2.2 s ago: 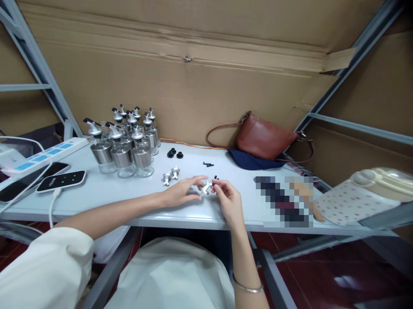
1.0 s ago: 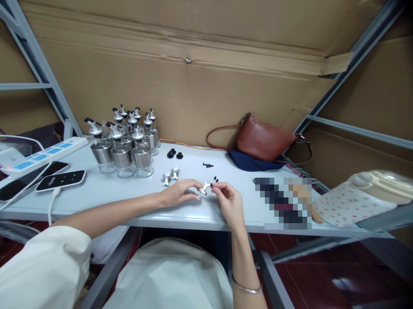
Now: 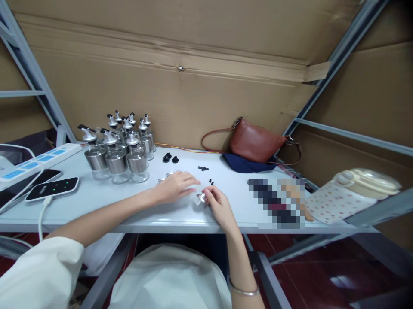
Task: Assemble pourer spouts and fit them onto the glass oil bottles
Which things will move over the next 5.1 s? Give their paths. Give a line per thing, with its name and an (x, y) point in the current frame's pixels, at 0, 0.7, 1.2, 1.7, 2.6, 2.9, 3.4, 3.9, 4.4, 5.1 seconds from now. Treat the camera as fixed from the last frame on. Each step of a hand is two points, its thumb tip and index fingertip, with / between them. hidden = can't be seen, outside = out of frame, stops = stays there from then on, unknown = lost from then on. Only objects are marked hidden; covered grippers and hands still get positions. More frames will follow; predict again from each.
silver pourer spout: (201, 197) (202, 196) (202, 195) (207, 196) (203, 189) (203, 189) (202, 190) (200, 190) (203, 188) hidden
black ribbed stopper: (175, 160) (175, 160) (177, 160) (197, 187) (196, 187) (197, 187) (196, 187) (195, 188) (199, 186) (200, 191)
left hand: (195, 189)/(199, 184) (174, 156)/(176, 158) (174, 154)/(175, 156) (192, 184)/(191, 187) (191, 184)/(190, 187) (193, 184)/(191, 186) (194, 189)/(192, 186) (194, 190)/(194, 187) (196, 188)/(197, 184) (199, 191)/(196, 188)
right hand: (205, 189)/(203, 195) (206, 188)/(203, 192) (206, 189)/(203, 193) (210, 187)/(209, 193) (208, 188)/(207, 190) (208, 189)/(207, 190) (206, 190)/(206, 191) (205, 191)/(204, 193) (201, 188)/(201, 185) (201, 193)/(201, 189)

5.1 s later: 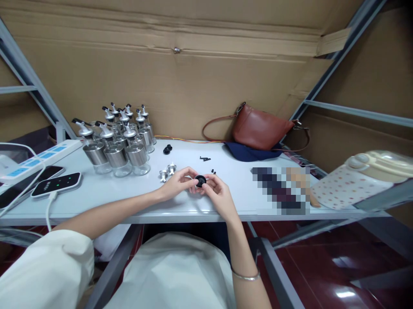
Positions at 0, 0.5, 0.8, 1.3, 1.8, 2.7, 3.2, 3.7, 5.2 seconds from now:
black spout lever: (206, 160) (206, 160) (206, 160) (206, 160) (206, 160) (206, 160) (206, 160) (207, 158) (209, 168)
left hand: (200, 181)/(197, 178) (202, 187)/(194, 181) (197, 192)/(192, 184) (196, 193)/(192, 186) (186, 179)/(192, 175) (195, 173)/(196, 173) (196, 167)/(194, 170) (204, 172)/(201, 174) (201, 170)/(198, 169)
right hand: (202, 184)/(202, 179) (201, 187)/(198, 180) (199, 191)/(197, 184) (199, 192)/(197, 185) (205, 183)/(204, 182) (204, 181)/(201, 181) (215, 159)/(209, 158) (215, 160)/(209, 159) (213, 173)/(213, 176)

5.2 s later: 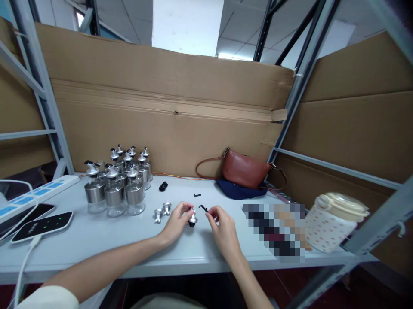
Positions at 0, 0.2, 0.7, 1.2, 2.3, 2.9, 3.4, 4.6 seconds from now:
black spout lever: (203, 209) (202, 215) (198, 213) (198, 214) (199, 214) (195, 212) (196, 213) (197, 209)
right hand: (207, 212)/(207, 216) (206, 218)/(205, 218) (201, 219)/(201, 221) (201, 219)/(201, 221) (202, 218)/(203, 221) (193, 226)/(194, 212) (190, 231)/(195, 216) (198, 222)/(198, 211)

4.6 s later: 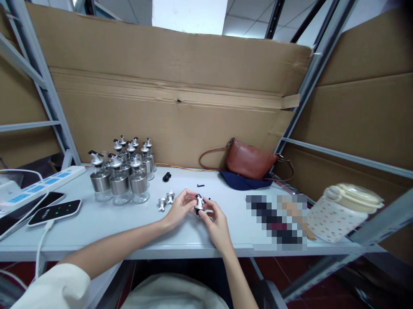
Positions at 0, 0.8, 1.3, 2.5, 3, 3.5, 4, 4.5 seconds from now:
silver pourer spout: (199, 204) (202, 218) (204, 216) (219, 212) (222, 194) (203, 182) stops
black ribbed stopper: (199, 211) (199, 222) (203, 221) (214, 211) (219, 199) (202, 189) (202, 190) (201, 193)
black spout lever: (200, 197) (207, 220) (209, 217) hidden (228, 188) (206, 172) (205, 174) (204, 175)
left hand: (199, 201)/(196, 197) (184, 182)/(188, 180) unknown
right hand: (201, 211)/(201, 200) (194, 219)/(196, 216) (196, 216)/(199, 218) (215, 203)/(213, 209) (225, 196)/(217, 189) (209, 184)/(200, 180) (208, 187)/(198, 185) (192, 201)/(195, 185)

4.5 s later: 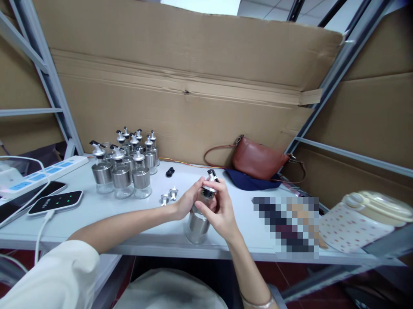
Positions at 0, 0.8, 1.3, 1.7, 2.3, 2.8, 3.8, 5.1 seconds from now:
silver pourer spout: (210, 183) (207, 185) (205, 190) (206, 191) (176, 127) (153, 144) (141, 148) (141, 148)
black spout lever: (212, 173) (209, 180) (207, 184) (208, 182) (172, 117) hidden hidden hidden
glass oil bottle with steel sleeve: (199, 221) (195, 223) (196, 225) (197, 222) (186, 159) (151, 163) (145, 163) (145, 163)
silver pourer spout: (173, 194) (173, 194) (173, 194) (173, 194) (173, 194) (173, 194) (177, 192) (200, 216)
left hand: (205, 174)/(209, 207) (206, 183)/(208, 202) (205, 186)/(205, 205) (205, 185)/(208, 201) (186, 140)/(181, 138) (157, 152)/(148, 151) (179, 190)/(178, 191) (203, 228)/(209, 213)
right hand: (198, 201)/(202, 184) (198, 200)/(196, 190) (197, 200)/(191, 194) (197, 213)/(208, 191) (207, 216)/(217, 197) (204, 217)/(208, 203) (190, 221)/(187, 214) (209, 212)/(205, 222)

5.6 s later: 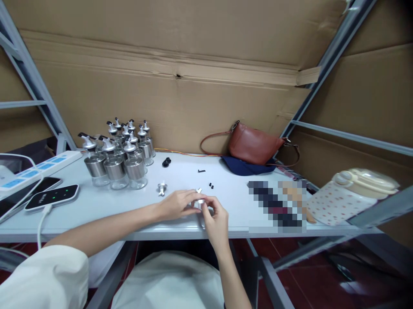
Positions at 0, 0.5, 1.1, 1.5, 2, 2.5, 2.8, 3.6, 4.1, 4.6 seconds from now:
silver pourer spout: (199, 197) (198, 197) (194, 199) (192, 191) (192, 188) (191, 194) stops
small black spout cap: (210, 185) (210, 185) (198, 184) (198, 185) (199, 186) (200, 188) (199, 188) (199, 188) (197, 188) (196, 190)
left hand: (200, 210)/(207, 199) (200, 213)/(205, 202) (198, 207)/(203, 197) (192, 199)/(199, 193) (190, 196)/(197, 191) (189, 198)/(190, 196) (191, 197)/(190, 196) (191, 198)/(191, 198) (191, 200)/(190, 200) (191, 200)/(189, 200)
right hand: (203, 203)/(199, 203) (213, 196)/(214, 186) (206, 195)/(201, 181) (197, 195)/(190, 194) (203, 190)/(199, 189) (202, 190)/(200, 189) (202, 190)/(199, 188) (202, 191)/(197, 189) (201, 192)/(196, 189) (198, 194)/(196, 192)

